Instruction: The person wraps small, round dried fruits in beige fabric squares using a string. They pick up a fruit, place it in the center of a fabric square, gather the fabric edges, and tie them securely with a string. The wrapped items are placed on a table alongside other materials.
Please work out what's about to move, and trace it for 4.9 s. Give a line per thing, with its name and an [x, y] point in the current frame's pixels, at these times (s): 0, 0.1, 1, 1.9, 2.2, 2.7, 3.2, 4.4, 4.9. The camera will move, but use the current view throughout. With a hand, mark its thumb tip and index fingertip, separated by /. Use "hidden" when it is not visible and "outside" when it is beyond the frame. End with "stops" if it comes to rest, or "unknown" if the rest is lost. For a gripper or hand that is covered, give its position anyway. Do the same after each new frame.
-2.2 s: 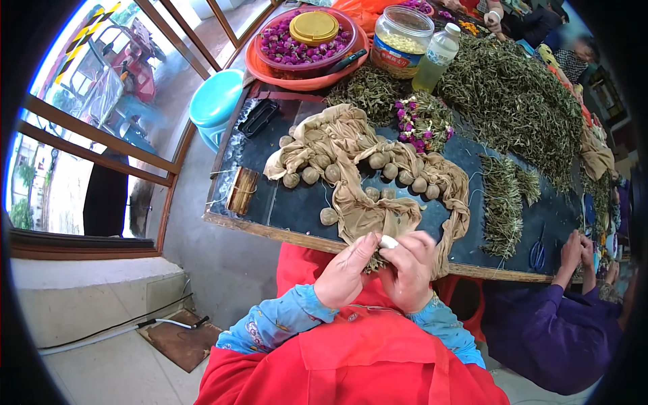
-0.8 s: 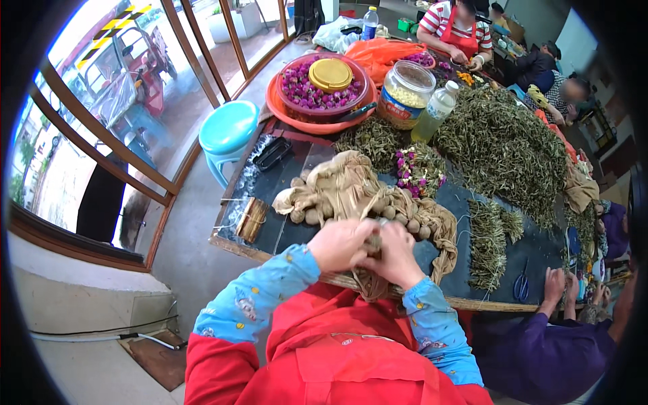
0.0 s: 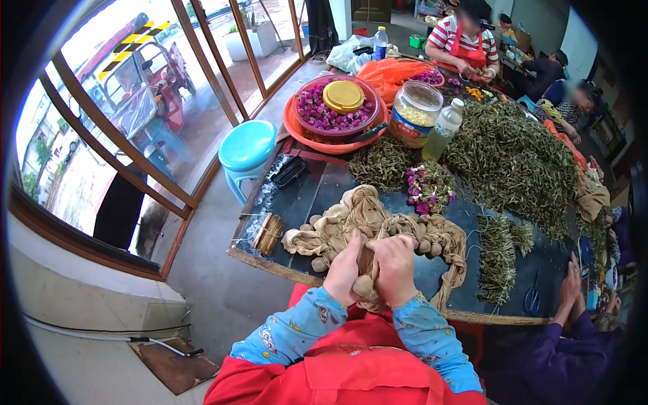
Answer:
long beige cloth with tied balls: [359, 228] [357, 225] [341, 237] [345, 235] [350, 230] [349, 231] [351, 236] [353, 235] [352, 241]
small round tea-leaf ball: hidden hidden [403, 265] [386, 265] [386, 261] [385, 280] [383, 298] hidden [373, 306]
left hand: [354, 233]/[376, 244] [349, 241]/[369, 244] [401, 278]/[402, 282] [381, 265]/[397, 262] [383, 266]/[389, 258] [379, 302]/[371, 303] [372, 299]/[370, 300] [373, 295]/[371, 305] [370, 313]/[363, 312]
right hand: [371, 255]/[370, 243] [365, 249]/[362, 237] [410, 268]/[392, 258] [386, 276]/[374, 284] [381, 281]/[372, 278] [380, 308]/[378, 288] [382, 305]/[382, 285] [372, 304]/[377, 291] [375, 301]/[373, 305]

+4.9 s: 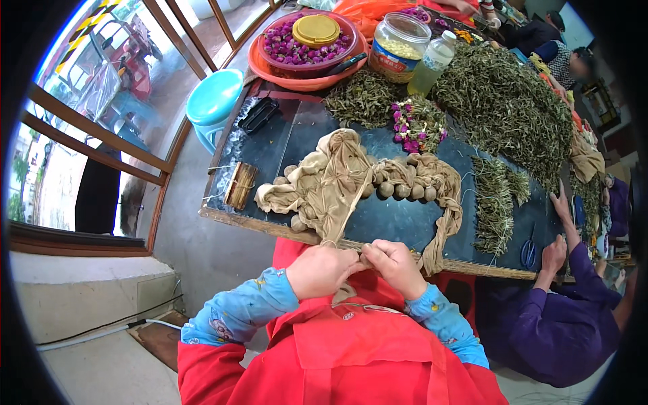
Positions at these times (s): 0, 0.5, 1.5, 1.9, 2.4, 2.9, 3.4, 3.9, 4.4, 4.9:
long beige cloth with tied balls: [336, 184] [329, 181] [332, 213] stops
small round tea-leaf ball: [364, 258] [359, 275] [359, 264] [361, 264] stops
left hand: [362, 266]/[353, 266] [340, 272]/[337, 270] [354, 269]/[359, 284] [357, 263]/[360, 280] [361, 261]/[369, 280] [361, 258]/[372, 276] [362, 261]/[372, 275] [363, 265]/[368, 279] [366, 265]/[372, 278] [361, 261]/[366, 279]
right hand: [366, 252]/[365, 257] [342, 208]/[334, 196] [362, 267]/[353, 272] [364, 260]/[355, 270] [367, 262]/[358, 276] [373, 258]/[365, 270] stops

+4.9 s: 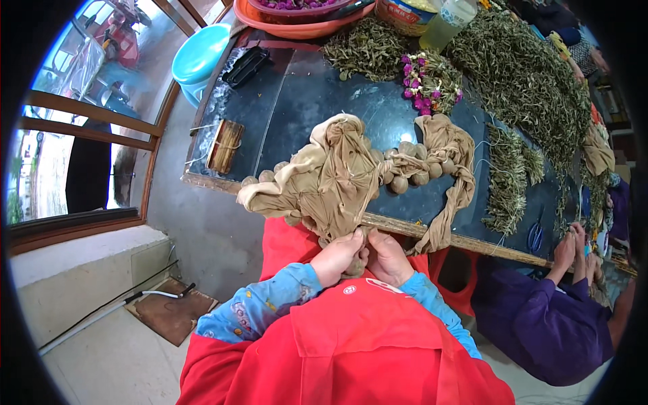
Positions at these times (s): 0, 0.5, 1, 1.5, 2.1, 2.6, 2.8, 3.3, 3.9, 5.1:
small round tea-leaf ball: [364, 236] [351, 218] [357, 213] [351, 213] [361, 239] [359, 235] [365, 239] [377, 262] [388, 262] [386, 249]
left hand: [360, 231]/[366, 251] [346, 225]/[349, 239] [348, 219]/[351, 237] [341, 219]/[344, 234] [352, 239]/[354, 258] [357, 231]/[362, 250] [358, 243]/[352, 263] [359, 265]/[353, 261] [362, 265]/[362, 256] [368, 252]/[360, 251]
right hand: [373, 230]/[361, 241] [392, 182]/[387, 183] [365, 35]/[363, 11] [349, 100]/[344, 85] [368, 241]/[360, 226] [365, 230]/[353, 244] [362, 245]/[357, 239] [390, 262]/[366, 250] [408, 248]/[382, 257] [412, 239]/[373, 237]

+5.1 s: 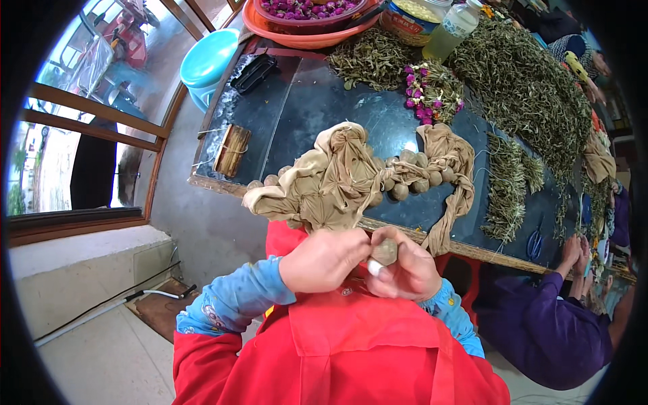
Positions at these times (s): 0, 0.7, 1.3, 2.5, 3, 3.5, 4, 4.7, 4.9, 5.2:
long beige cloth with tied balls: [334, 179] [343, 176] [339, 126] [330, 125] [338, 126] [333, 131] [328, 131] [331, 127] stops
small round tea-leaf ball: [385, 252] [391, 255] [383, 200] [359, 186] [372, 162] [369, 173] [372, 179] [395, 206] [397, 197] [393, 204]
thin white string: hidden hidden [485, 167] [490, 153] [417, 169] [424, 169] [432, 168] [482, 183] [455, 188] [483, 185]
left hand: [368, 255]/[360, 255] [371, 252]/[365, 266] [364, 204]/[363, 203] [344, 193]/[345, 198] [354, 167]/[364, 181] [354, 183]/[364, 192] [357, 189]/[361, 195] [376, 205]/[375, 200] [377, 200]/[376, 197] [376, 206]/[370, 206]
right hand: [410, 243]/[373, 241] [363, 261]/[376, 231] [400, 128]/[397, 120] [511, 121]/[511, 121] [390, 210]/[396, 200] unknown

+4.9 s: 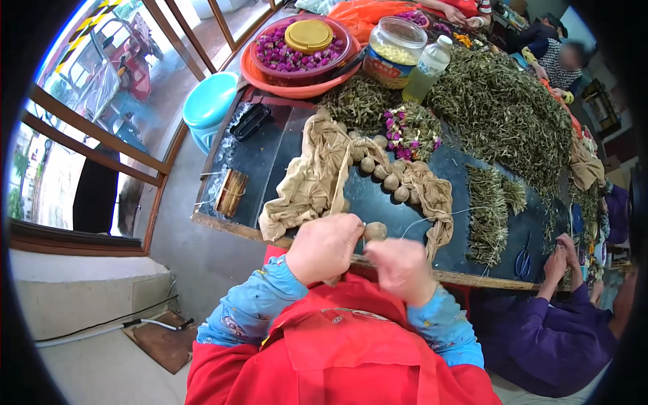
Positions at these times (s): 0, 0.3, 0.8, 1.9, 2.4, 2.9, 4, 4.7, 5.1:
long beige cloth with tied balls: [319, 172] [318, 173] [317, 175] [320, 175] [318, 169] [317, 176] [318, 190] [328, 201] [365, 206]
small round tea-leaf ball: [376, 233] [373, 240] [388, 238] [365, 215] [375, 178] [394, 224] hidden hidden hidden
thin white string: [425, 220] [452, 214] [388, 224] [441, 222] [465, 191] stops
left hand: [358, 237]/[357, 234] [358, 242]/[353, 243] [375, 234]/[370, 245] [352, 218]/[354, 227] [369, 191]/[367, 192] [365, 240]/[366, 227] [373, 264]/[381, 240] [284, 163]/[295, 156] [437, 127]/[416, 103]
right hand: [376, 254]/[371, 250] [378, 250]/[373, 245] [373, 240]/[376, 200] [471, 195]/[470, 197] [354, 248]/[358, 236] [447, 240]/[438, 231] [423, 270]/[394, 235] [460, 268]/[433, 240] [335, 301]/[325, 279]

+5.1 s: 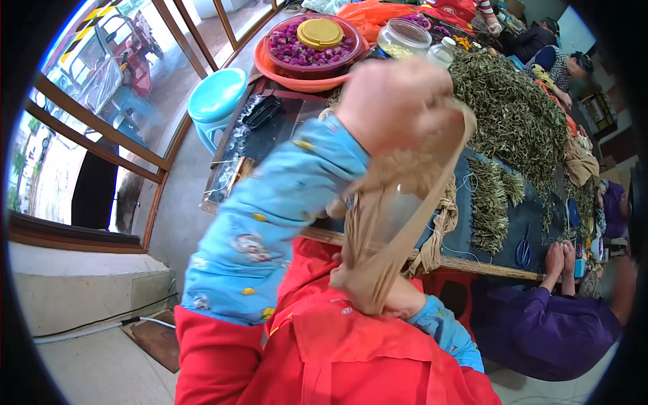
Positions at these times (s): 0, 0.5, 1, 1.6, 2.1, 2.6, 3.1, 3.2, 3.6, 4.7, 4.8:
long beige cloth with tied balls: [385, 187] [344, 162] [342, 168] [337, 165] [332, 163] [328, 153] stops
tea-leaf bundle with purple flower: hidden hidden hidden hidden hidden hidden hidden [418, 115] [405, 190] [368, 237] [371, 238]
left hand: [453, 115]/[435, 95] [288, 7]/[284, 2] [433, 232]/[433, 214] [354, 234]/[359, 216] [350, 232]/[359, 225] [350, 231]/[357, 217] [354, 233]/[358, 219] [351, 232]/[355, 220] [350, 220]/[353, 213] [361, 233]/[367, 219] [360, 231]/[365, 218]
right hand: [352, 283]/[339, 264] [389, 298]/[375, 263] [349, 284]/[343, 277] [394, 245]/[395, 231] [368, 242]/[367, 231] [372, 231]/[376, 212] [437, 119]/[440, 111] [424, 117]/[429, 108] [419, 184]/[419, 170] [376, 255]/[380, 227] [383, 250]/[388, 234]

